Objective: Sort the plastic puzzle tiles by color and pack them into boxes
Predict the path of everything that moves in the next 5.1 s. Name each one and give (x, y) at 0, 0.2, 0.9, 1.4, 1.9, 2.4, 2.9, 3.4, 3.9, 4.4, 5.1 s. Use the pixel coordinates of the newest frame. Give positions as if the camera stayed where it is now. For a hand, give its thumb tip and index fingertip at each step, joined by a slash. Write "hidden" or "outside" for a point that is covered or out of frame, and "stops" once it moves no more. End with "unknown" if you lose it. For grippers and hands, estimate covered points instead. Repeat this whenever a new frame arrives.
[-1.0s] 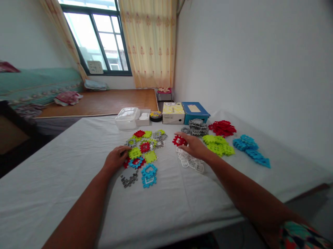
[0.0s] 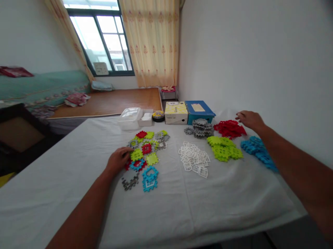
lime green square tile: (152, 159) (152, 159) (156, 162) (187, 153) hidden hidden hidden hidden hidden hidden hidden
red gear-edged tile: (147, 149) (147, 149) (147, 149) (147, 149) (147, 149) (148, 162) (155, 158) (161, 164) (200, 133) hidden hidden
right hand: (233, 115)/(231, 117) (197, 134)/(195, 134) (155, 168)/(155, 160) (188, 158)/(188, 149) (200, 151)/(197, 144) (153, 166)/(149, 156) (157, 160)/(156, 158) (164, 170)/(159, 159) (198, 138)/(197, 133) (231, 116)/(233, 117) (155, 159)/(151, 152)

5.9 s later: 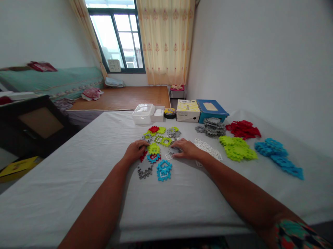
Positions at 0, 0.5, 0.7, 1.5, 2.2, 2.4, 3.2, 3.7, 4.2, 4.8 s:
gray puzzle tile: (176, 150) (177, 148) (195, 127) hidden hidden hidden hidden hidden hidden hidden
gray puzzle tile: (174, 136) (174, 136) (174, 136) (174, 139) (198, 130) (198, 130) hidden hidden hidden hidden
gray puzzle tile: (172, 131) (172, 131) (172, 131) (172, 131) (172, 132) (170, 134) hidden hidden (191, 128) (191, 128)
small white insert tile: hidden hidden (179, 142) (179, 142) (179, 142) (179, 142) (179, 142) (180, 142) (182, 142) (187, 144)
right hand: (174, 156)/(171, 148) (179, 153)/(174, 144) (195, 133)/(191, 124) (176, 146)/(172, 136) (174, 135)/(172, 129) (172, 136)/(170, 132) (185, 133)/(184, 128) (181, 133)/(176, 125) (183, 142)/(182, 138) (184, 142)/(183, 144)

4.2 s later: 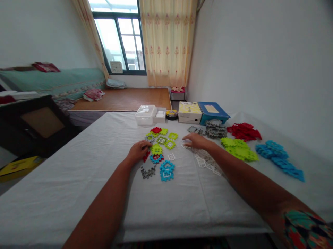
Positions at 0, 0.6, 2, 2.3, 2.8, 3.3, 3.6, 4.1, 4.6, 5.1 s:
small white insert tile: (187, 142) (193, 143) (198, 141) hidden hidden hidden hidden hidden hidden hidden
small white square frame: (184, 146) (184, 146) (184, 146) (187, 150) (193, 143) hidden hidden hidden hidden hidden
lime green frame tile: (170, 145) (170, 145) (170, 145) (170, 145) (170, 145) (173, 148) (180, 150) (185, 145) (237, 143) hidden
right hand: (185, 144)/(183, 139) (186, 143)/(185, 145) (191, 143)/(191, 143) (183, 153)/(183, 150) (190, 142)/(188, 140) (176, 155)/(171, 150) (178, 155)/(175, 146) (187, 151)/(180, 141) (230, 143)/(229, 134) (173, 150)/(171, 145)

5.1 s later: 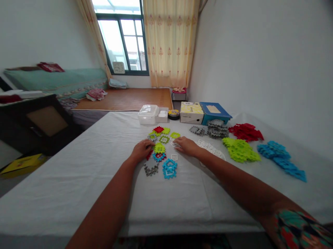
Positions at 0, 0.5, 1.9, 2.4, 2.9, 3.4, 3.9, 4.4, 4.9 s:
small white lattice tile: (175, 143) (175, 143) (175, 143) (176, 146) (177, 150) (187, 146) hidden hidden hidden
small white lattice tile: hidden (174, 140) (174, 140) (174, 140) (174, 140) (174, 140) (176, 143) (178, 150) (189, 142)
right hand: (176, 149)/(174, 144) (184, 142)/(185, 143) (182, 160)/(179, 157) (177, 148)/(175, 141) (177, 151)/(175, 146) (185, 145)/(186, 146) (175, 153)/(172, 145) (177, 155)/(176, 152) (186, 142)/(189, 144)

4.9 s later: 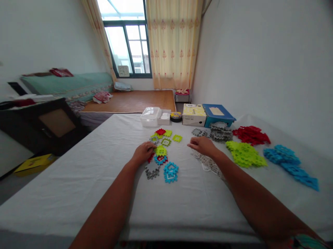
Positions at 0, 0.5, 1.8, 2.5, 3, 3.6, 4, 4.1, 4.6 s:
lime green puzzle tile: (168, 133) (168, 133) (168, 133) (167, 133) (176, 143) (249, 148) hidden hidden hidden
left hand: (152, 149)/(157, 149) (160, 149)/(162, 144) (157, 141)/(159, 143) (159, 144)/(161, 146) (154, 141)/(156, 145) (153, 140)/(155, 142) (150, 140)/(153, 139) stops
right hand: (188, 145)/(192, 147) (182, 150)/(182, 151) (175, 156)/(171, 155) (165, 134)/(165, 130) (175, 148)/(173, 140) (241, 146)/(243, 141) (172, 149)/(169, 144) (167, 143)/(164, 139) (166, 143)/(165, 134)

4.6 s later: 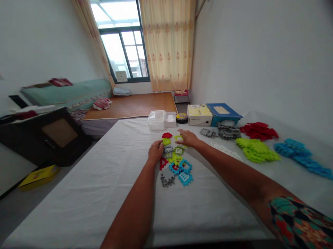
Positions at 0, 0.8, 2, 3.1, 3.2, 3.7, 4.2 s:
lime green square frame: (188, 142) (188, 142) (188, 142) (186, 144) (189, 145) (271, 159) (270, 153)
lime green ring tile: (178, 138) hidden (233, 146) hidden hidden hidden hidden
right hand: (176, 145)/(174, 136) (237, 132)/(237, 133) (239, 145)/(235, 142) (187, 148)/(184, 142) (188, 150)/(186, 143) (258, 162)/(259, 153) (260, 152)/(257, 145)

